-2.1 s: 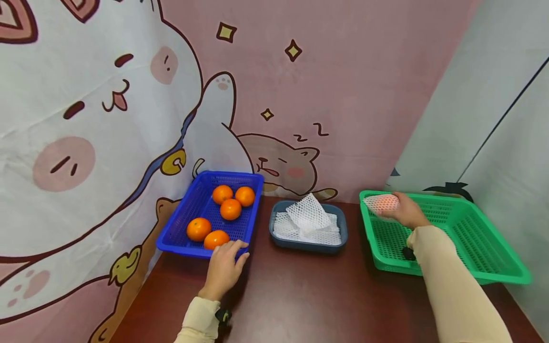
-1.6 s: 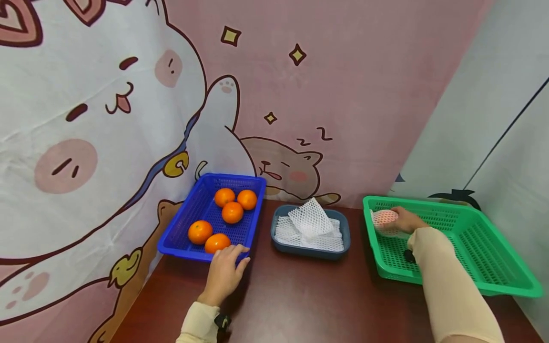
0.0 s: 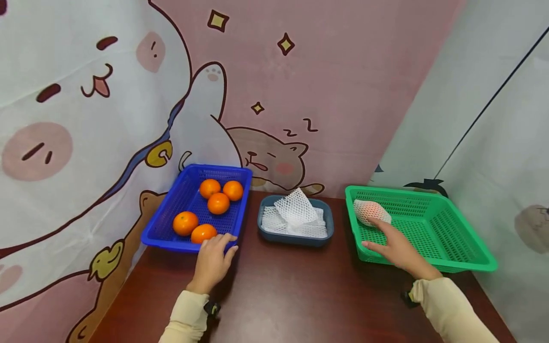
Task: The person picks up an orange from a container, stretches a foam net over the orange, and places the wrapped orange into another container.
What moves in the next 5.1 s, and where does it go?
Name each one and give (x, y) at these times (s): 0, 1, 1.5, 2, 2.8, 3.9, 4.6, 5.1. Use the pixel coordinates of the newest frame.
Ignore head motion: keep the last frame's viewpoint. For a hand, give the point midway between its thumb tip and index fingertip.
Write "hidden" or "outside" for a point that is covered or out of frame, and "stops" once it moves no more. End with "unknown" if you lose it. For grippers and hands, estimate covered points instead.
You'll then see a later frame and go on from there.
orange: (204, 234) (204, 234) (205, 234) (206, 234) (209, 222) (264, 238) (283, 271) (284, 273)
left hand: (242, 244) (242, 243) (222, 228) (219, 235) (222, 222) (278, 240) (295, 276) (294, 278)
right hand: (372, 230) (367, 249) stops

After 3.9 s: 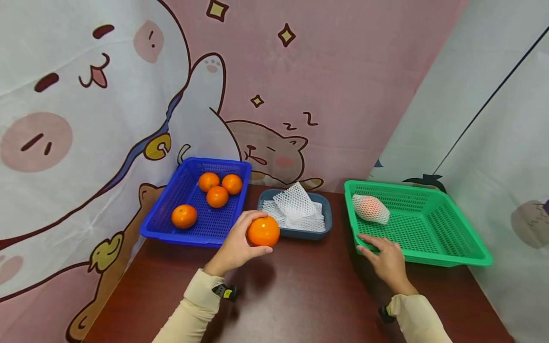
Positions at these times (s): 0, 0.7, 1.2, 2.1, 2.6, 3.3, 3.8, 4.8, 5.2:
orange: (263, 232) (282, 264) (282, 265) stops
left hand: (277, 234) (293, 269) (292, 271) (284, 259) (243, 235) stops
right hand: (366, 243) (366, 243) (366, 243) (366, 243) (365, 243) (365, 240) (340, 204) (303, 187) (303, 197)

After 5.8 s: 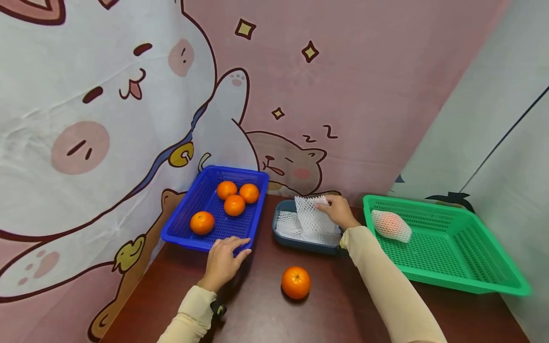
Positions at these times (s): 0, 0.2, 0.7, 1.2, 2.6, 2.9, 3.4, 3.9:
white foam net: (314, 215) (319, 213) (317, 238) (313, 254) (317, 264) (316, 265) (320, 265) (332, 263)
left hand: (256, 246) (256, 247) (257, 245) (301, 246) (316, 252) (319, 255) (320, 262) (320, 266)
right hand: (327, 208) (332, 208) (329, 231) (324, 251) (321, 252) (323, 259) (332, 257) (337, 256)

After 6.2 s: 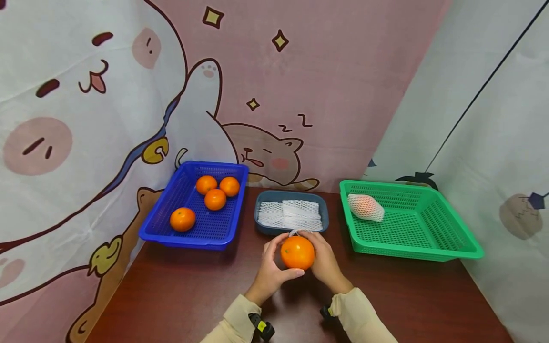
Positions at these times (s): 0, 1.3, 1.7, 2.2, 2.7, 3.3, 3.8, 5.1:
orange: (298, 252) (284, 252) (283, 250) (282, 249) (278, 243) (287, 264) (294, 279) (297, 259)
white foam net: (296, 232) (287, 246) (284, 244) (283, 241) (282, 240) (288, 266) (292, 282) (293, 260)
left hand: (302, 251) (290, 249) (285, 245) (284, 244) (283, 242) (290, 262) (297, 278) (295, 255)
right hand: (304, 244) (302, 246) (304, 246) (304, 247) (294, 255) (308, 256) (302, 265) (299, 257)

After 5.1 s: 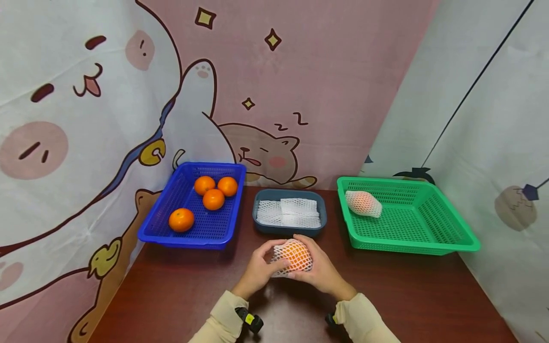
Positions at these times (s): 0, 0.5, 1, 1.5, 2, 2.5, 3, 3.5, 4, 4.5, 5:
orange: (295, 256) (297, 258) (297, 260) (298, 260) (315, 238) (357, 194) (369, 207) (366, 219) (365, 222) stops
white foam net: (292, 257) (291, 258) (292, 260) (293, 260) (310, 239) (352, 193) (363, 206) (362, 218) (362, 222) (363, 222) (371, 224)
left hand: (293, 252) (277, 246) (242, 240) (236, 238) stops
right hand: (297, 255) (299, 256) (299, 258) (300, 259) (318, 238) (360, 193) (374, 203) (370, 216) (368, 221) (368, 218) (367, 209)

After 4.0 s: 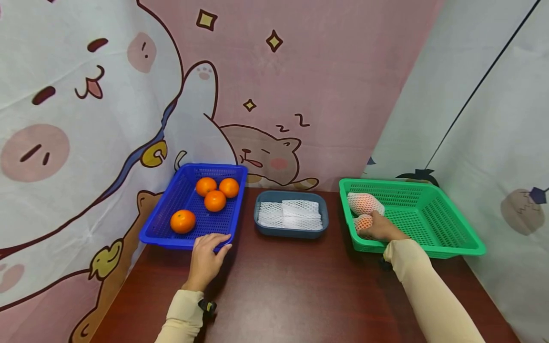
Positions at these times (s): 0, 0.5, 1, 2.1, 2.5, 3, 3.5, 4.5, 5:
orange: (183, 221) (183, 221) (183, 221) (183, 221) (183, 221) (183, 221) (185, 220) (199, 205) (232, 195)
left hand: (237, 240) (237, 241) (237, 241) (235, 240) (209, 218) (197, 193) (196, 212) (211, 204) (243, 194)
right hand: (370, 224) (371, 221) (370, 212) (356, 232) stops

